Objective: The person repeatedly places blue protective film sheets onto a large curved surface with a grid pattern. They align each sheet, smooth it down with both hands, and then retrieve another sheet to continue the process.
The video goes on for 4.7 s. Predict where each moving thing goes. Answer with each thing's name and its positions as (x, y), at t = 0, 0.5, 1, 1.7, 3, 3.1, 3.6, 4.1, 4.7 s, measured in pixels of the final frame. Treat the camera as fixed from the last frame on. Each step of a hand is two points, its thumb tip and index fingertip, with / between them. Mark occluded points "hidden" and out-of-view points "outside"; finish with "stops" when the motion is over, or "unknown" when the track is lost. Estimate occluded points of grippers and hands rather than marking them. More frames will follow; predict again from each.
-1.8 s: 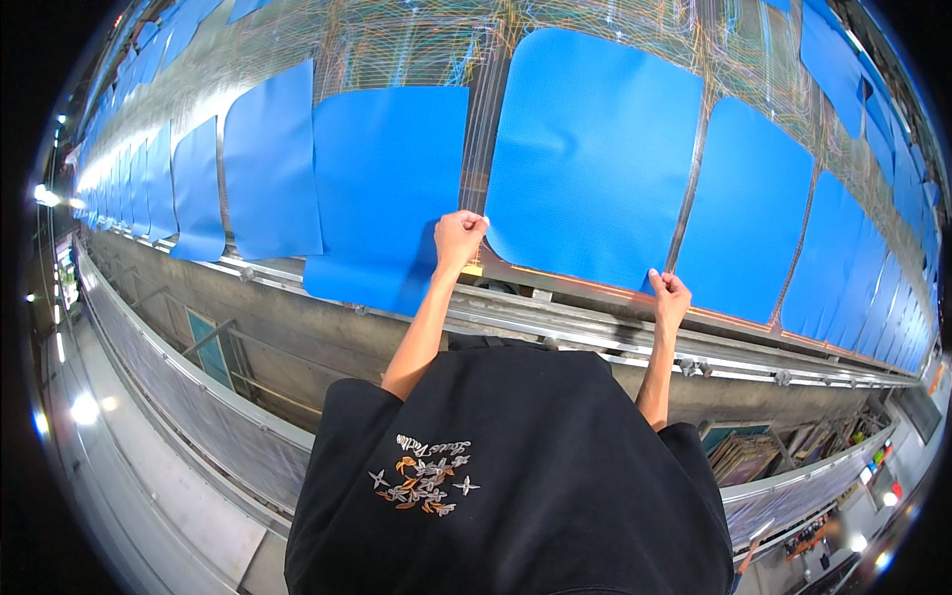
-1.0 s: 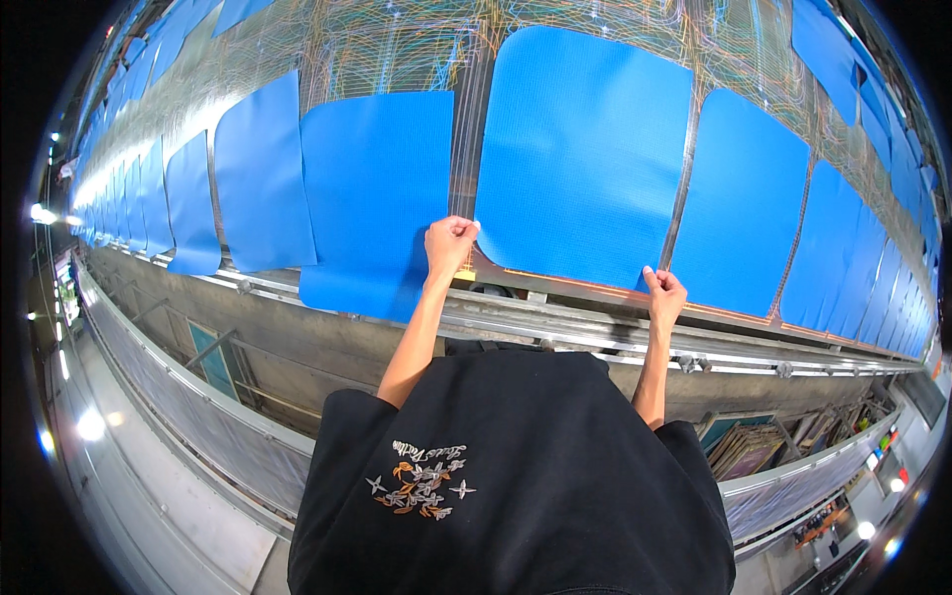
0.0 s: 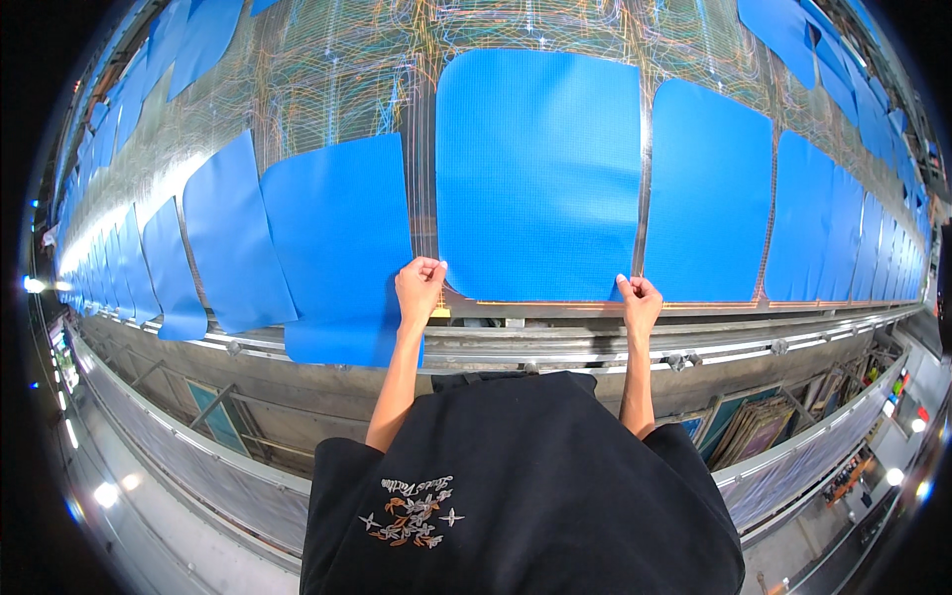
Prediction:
left hand: (443, 263)/(438, 268) (447, 258)/(439, 256) (440, 119)/(431, 128) (437, 113)/(430, 121) (510, 81)/(486, 50) (513, 108)/(485, 76) (497, 295)/(477, 257) (516, 136)/(505, 101) (538, 153)/(524, 112)
right hand: (621, 276)/(625, 284) (620, 268)/(629, 283) (633, 138)/(642, 144) (633, 116)/(638, 124) (557, 86)/(591, 62) (553, 120)/(596, 100) (581, 288)/(618, 269) (561, 151)/(581, 117) (597, 144)/(637, 130)

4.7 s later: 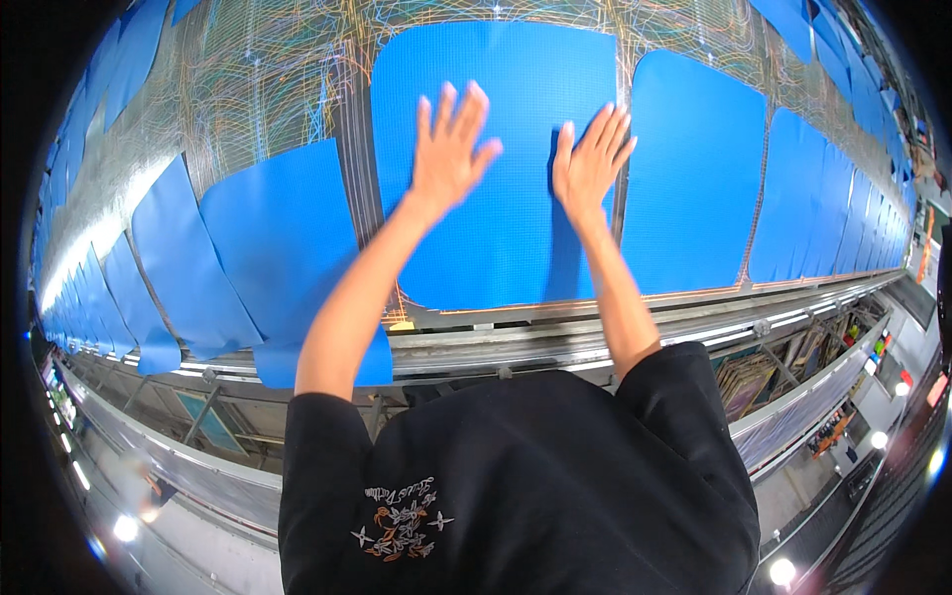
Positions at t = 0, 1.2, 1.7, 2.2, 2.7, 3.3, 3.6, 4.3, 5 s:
left hand: (497, 144)/(479, 97) (529, 318)/(533, 284) (393, 300)/(397, 294) (413, 274)/(419, 276) (484, 261)/(474, 288) (454, 239)/(455, 241) (474, 155)/(450, 114) (459, 285)/(426, 250) (437, 133)/(407, 99)
right hand: (567, 130)/(614, 111) (460, 72)/(483, 22) (485, 325)/(486, 276) (582, 245)/(617, 219) (553, 179)/(587, 142) (423, 346)/(419, 298) (518, 178)/(546, 136) (527, 266)/(563, 236) (502, 237)/(530, 195)

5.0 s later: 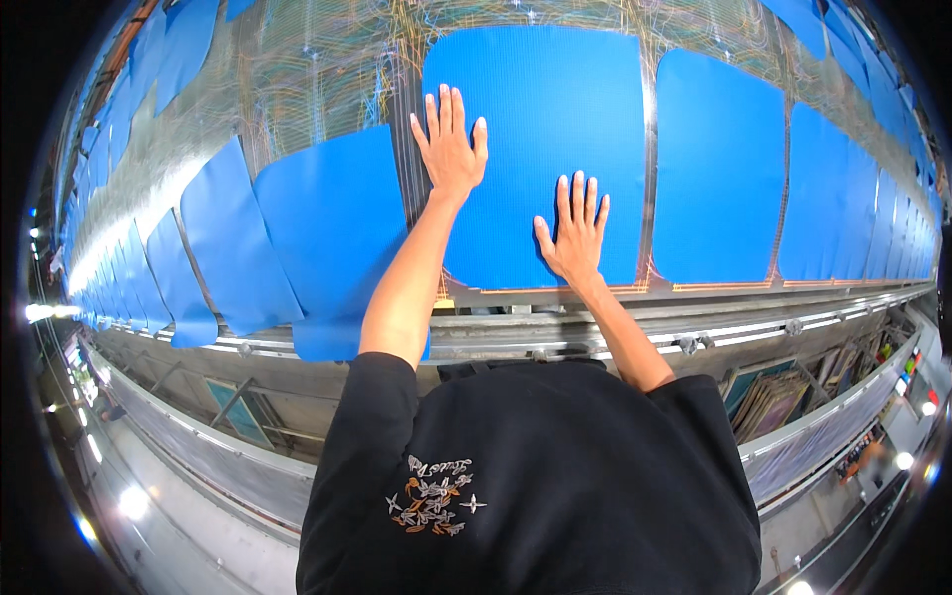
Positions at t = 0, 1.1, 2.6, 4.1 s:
blue film sheet with rounded corners: (535, 156) (274, 215) stops
blue film sheet with rounded corners: (336, 238) (336, 238) (464, 406) (284, 375)
left hand: (481, 119)/(454, 89) (453, 346)/(452, 341) (246, 295)/(250, 299) (238, 297)/(289, 256)
right hand: (540, 216)/(566, 177) (458, 285)/(468, 297) (587, 441)/(624, 404) (371, 488)/(397, 466)

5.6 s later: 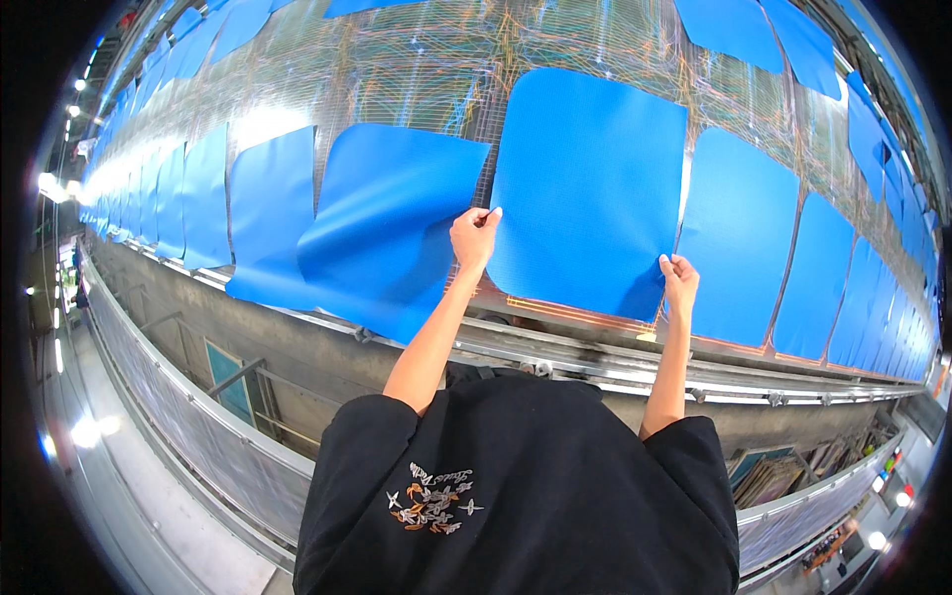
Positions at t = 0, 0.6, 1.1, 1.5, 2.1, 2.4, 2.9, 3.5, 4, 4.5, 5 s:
left hand: (498, 209)/(491, 217) (497, 211)/(488, 219) (496, 212)/(487, 221) (495, 212)/(487, 222) (495, 213)/(488, 222) (496, 212)/(487, 222) (495, 213)/(487, 222) (499, 214)/(489, 222) (496, 265)/(494, 271) (491, 263)/(484, 267) (491, 264)/(484, 268)
right hand: (662, 256)/(664, 257) (659, 256)/(660, 258) (657, 256)/(658, 260) (657, 257)/(658, 261) (656, 258)/(657, 263) (656, 258)/(657, 264) (654, 259)/(657, 263) (656, 255)/(658, 263) (648, 293)/(649, 302) stops

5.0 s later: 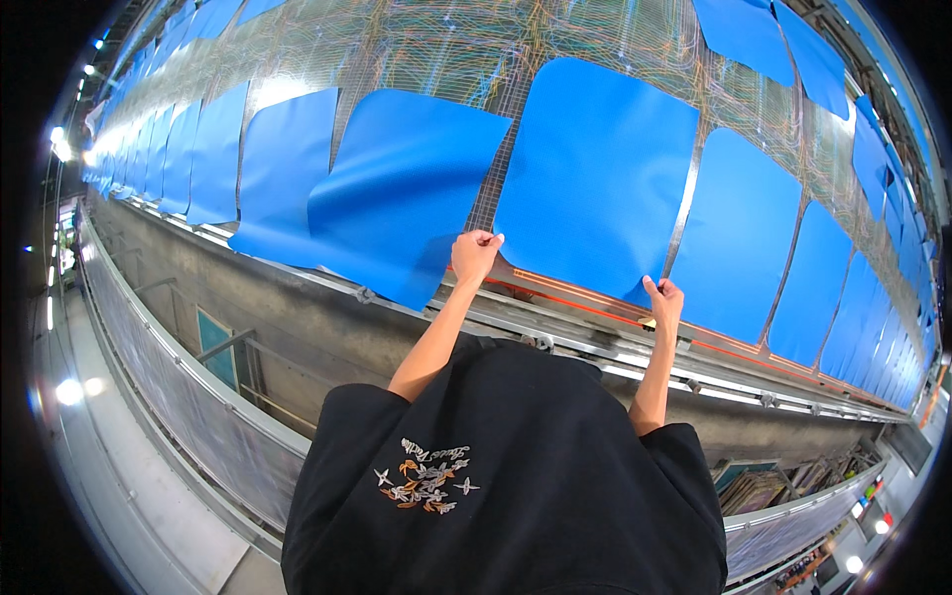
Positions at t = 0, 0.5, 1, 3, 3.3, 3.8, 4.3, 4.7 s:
blue film sheet with rounded corners: (597, 178) (615, 172) (645, 164) (625, 134) (666, 78) (614, 143) (609, 154) (645, 124)
left hand: (500, 237)/(492, 241) (501, 237)/(490, 240) (498, 238)/(488, 241) (601, 140)/(587, 106) (548, 195)/(534, 159) (588, 115)/(585, 87) (592, 95)/(578, 65) (559, 243)/(556, 208)
right hand: (647, 277)/(652, 291) (646, 277)/(652, 292) (644, 279)/(650, 294) (622, 150)/(655, 141) (617, 266)/(653, 260) (638, 153)/(665, 137) (652, 121)/(679, 110) (595, 268)/(623, 248)

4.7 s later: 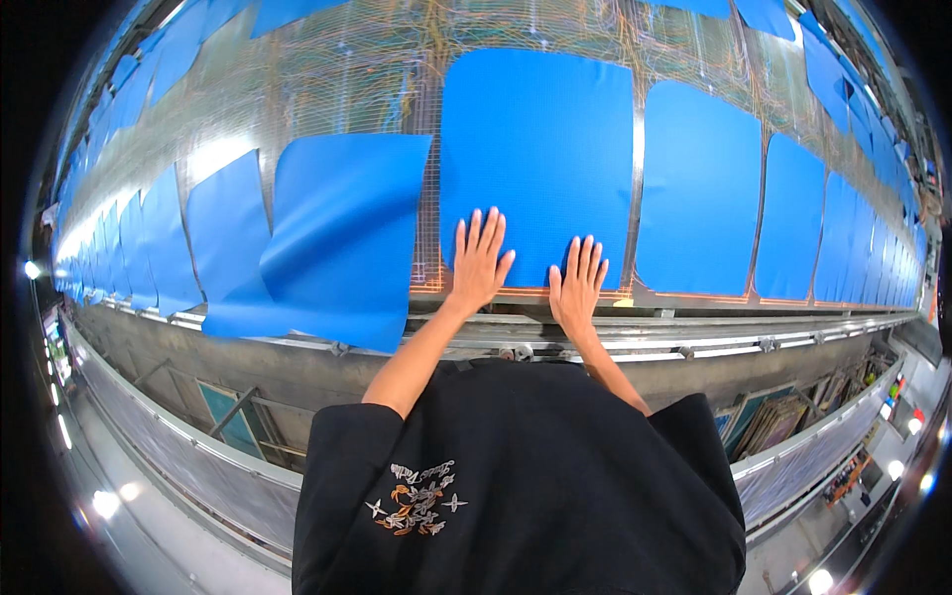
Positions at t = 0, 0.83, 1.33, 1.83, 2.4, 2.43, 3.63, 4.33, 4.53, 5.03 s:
blue film sheet with rounded corners: (345, 235) (339, 240) (225, 325) (255, 392) (238, 141) (241, 146) (338, 173) stops
left hand: (512, 250)/(500, 215) (375, 372)/(375, 352) (312, 373)/(327, 358) (202, 325)/(236, 308) (152, 176)/(164, 172) (152, 178)/(164, 175) (285, 215)/(285, 221) stops
right hand: (555, 265)/(580, 237) (394, 285)/(414, 295) outside/(178, 575) (432, 432)/(446, 412) (354, 115)/(365, 126) (358, 117)/(367, 116) (426, 209)/(437, 213) (428, 207)/(440, 212) (428, 206)/(441, 211) (439, 206)/(454, 211)

